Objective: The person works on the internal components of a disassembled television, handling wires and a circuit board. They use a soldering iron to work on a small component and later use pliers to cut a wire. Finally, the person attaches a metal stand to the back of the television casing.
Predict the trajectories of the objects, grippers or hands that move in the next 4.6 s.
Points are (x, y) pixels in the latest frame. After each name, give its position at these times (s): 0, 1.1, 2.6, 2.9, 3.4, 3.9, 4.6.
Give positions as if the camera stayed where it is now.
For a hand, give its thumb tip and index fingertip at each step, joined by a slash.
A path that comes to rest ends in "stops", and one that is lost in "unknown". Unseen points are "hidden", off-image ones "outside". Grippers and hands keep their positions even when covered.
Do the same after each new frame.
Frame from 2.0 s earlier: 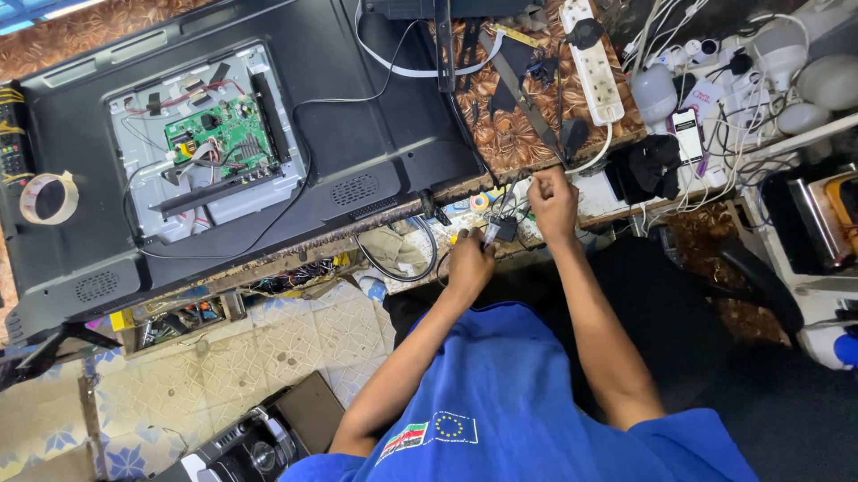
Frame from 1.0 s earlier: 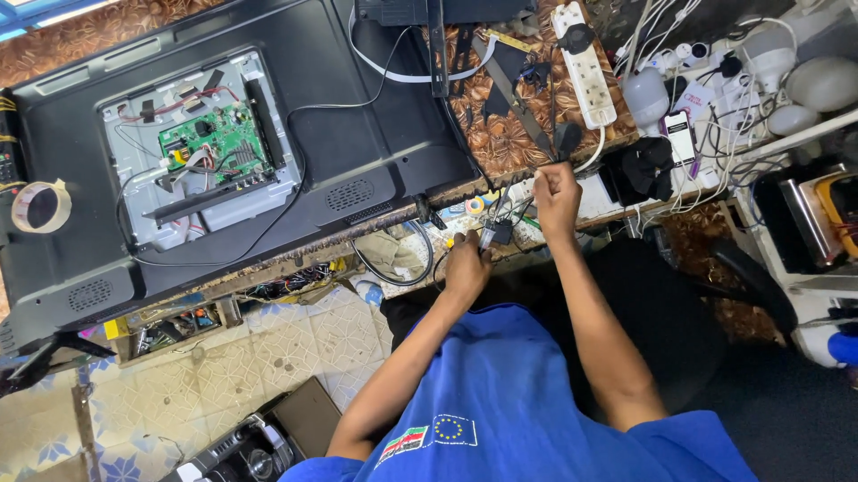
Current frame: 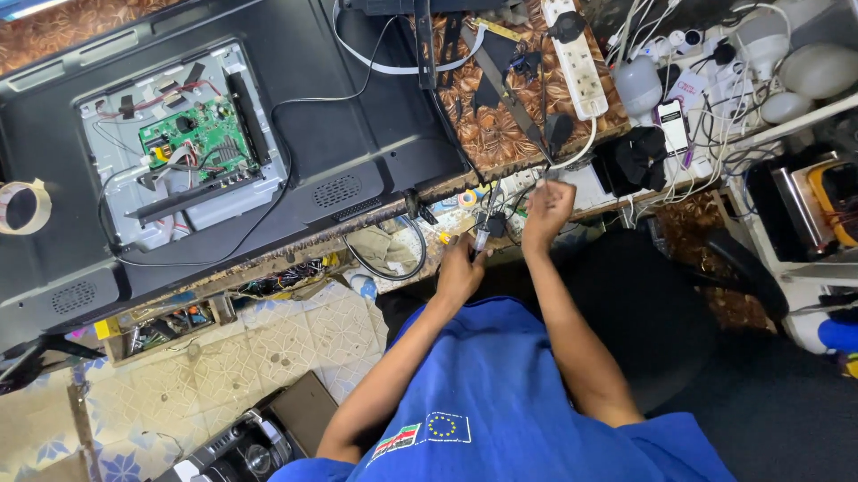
soldering iron: (481, 238) (480, 239) (473, 237) (472, 240) (471, 240) (460, 230) (481, 206)
left hand: (491, 252)/(475, 253) (489, 249)/(487, 261) (468, 238)/(476, 242) (468, 238)/(477, 241) (465, 238)/(478, 246) (451, 230)/(469, 238) (465, 223)/(474, 208)
right hand: (543, 179)/(546, 187) (519, 177)/(520, 173) (525, 173)/(524, 171) (519, 177)/(517, 174) (518, 175)/(518, 171) (520, 141)/(528, 124) (484, 226)/(478, 218)

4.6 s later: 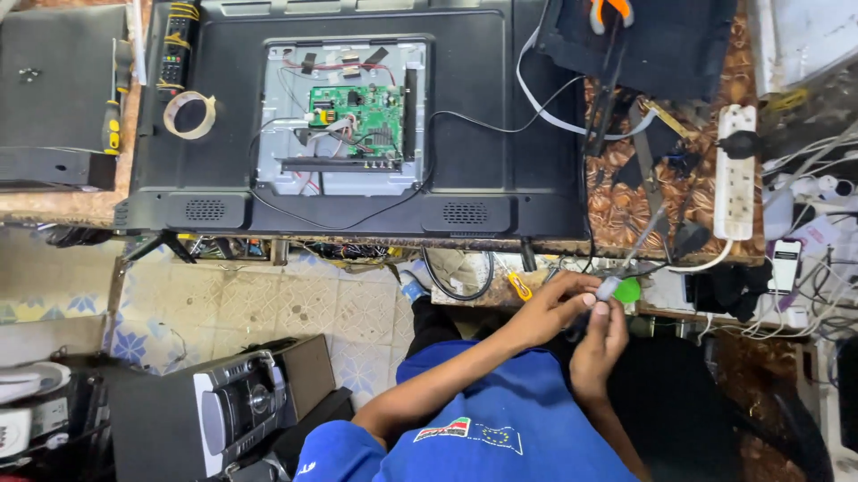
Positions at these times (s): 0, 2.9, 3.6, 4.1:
left hand: (590, 298)/(600, 286) (251, 136)/(272, 138) (255, 98)/(265, 94) (270, 107)/(276, 100)
right hand: (604, 307)/(596, 294) (488, 105)/(493, 89) (387, 115)/(390, 102) (386, 110)/(390, 100)

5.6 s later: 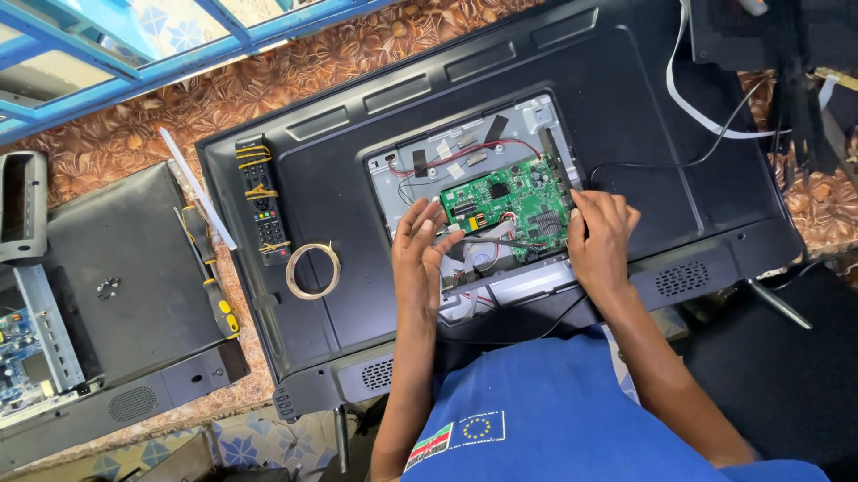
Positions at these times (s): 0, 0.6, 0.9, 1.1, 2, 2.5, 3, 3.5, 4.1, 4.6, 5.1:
orange-handled pliers: hidden hidden hidden hidden hidden hidden hidden hidden hidden outside (573, 78)
left hand: (428, 222)/(423, 200) (447, 250)/(447, 233) (439, 260)/(442, 246) (444, 261)/(447, 247) (472, 293)/(469, 276) (472, 288)/(473, 278) (470, 287)/(473, 277) (479, 287)/(470, 275) (457, 278)/(464, 275) (426, 282)/(433, 280) (410, 298)/(428, 295)
right hand: (578, 207)/(570, 193) (639, 220)/(620, 201) (627, 233)/(602, 224) (618, 236)/(594, 228) (636, 212)/(619, 194) (570, 204)/(567, 177) (568, 208)/(569, 177) (579, 202)/(577, 182) (805, 81)/(823, 62) outside (577, 177)/(559, 112)

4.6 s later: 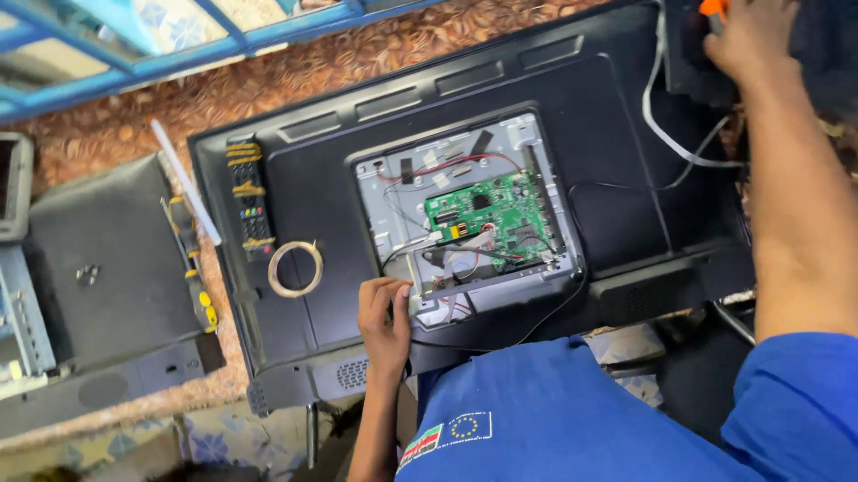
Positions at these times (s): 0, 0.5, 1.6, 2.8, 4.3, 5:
orange-handled pliers: (715, 8) (551, 103) (325, 292) stops
black slotted metal mounting bracket: hidden hidden hidden hidden (780, 108) (637, 103)
black TV power cord: (576, 291) (576, 291) (572, 300) (551, 324) (574, 316) (580, 313)
left hand: (403, 288)/(411, 286) (385, 303)/(403, 301) (337, 297)/(314, 282) (385, 296)/(380, 288) (380, 284)/(373, 290) (382, 278)/(377, 287)
right hand: (706, 39)/outside (551, 196)/(538, 133) (511, 350)/(525, 345) (461, 390)/(453, 387) (749, 128)/(787, 105) (644, 192)/(664, 183)

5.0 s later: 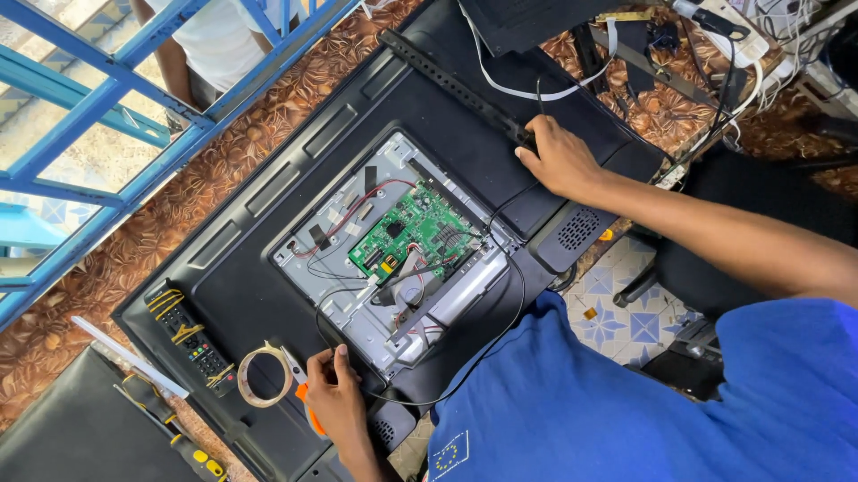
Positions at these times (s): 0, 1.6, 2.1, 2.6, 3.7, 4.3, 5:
black TV back cover with label: (523, 20) hidden hidden hidden (356, 211) (363, 239) (390, 241)
black slotted metal mounting bracket: (459, 90) (488, 136) stops
black slotted metal mounting bracket: (587, 54) hidden hidden hidden (220, 361) (307, 368) (331, 347)
left hand: (339, 348)/(341, 358) (341, 352)/(341, 355) (343, 350)/(341, 352) (335, 353)/(324, 348) (280, 444)/(248, 443) (343, 384)/(335, 373) (369, 377)/(359, 365)

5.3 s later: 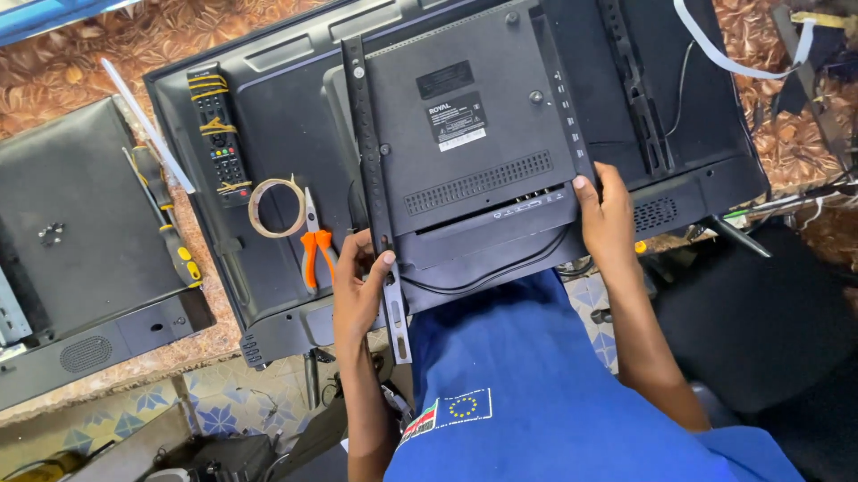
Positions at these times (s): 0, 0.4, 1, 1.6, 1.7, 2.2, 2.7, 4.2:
black TV back cover with label: (466, 137) (456, 140) (450, 144) (457, 143) (457, 142) (457, 144) (471, 102) (463, 125)
black slotted metal mounting bracket: (377, 201) (371, 203) (366, 209) (375, 197) (375, 196) (375, 200) (356, 178) (383, 193)
left hand: (390, 249)/(384, 238) (387, 250)/(377, 238) (362, 256)/(372, 260) (368, 247)/(379, 244) (368, 245)/(380, 243) (371, 247)/(382, 244) (349, 227)/(365, 225) (399, 263)/(377, 246)
right hand: (582, 173)/(584, 165) (572, 178)/(575, 170) (577, 179)/(580, 176) (573, 181)/(580, 183) (572, 182)/(581, 184) (579, 176)/(581, 184) (631, 145)/(617, 147) (582, 170)/(577, 165)

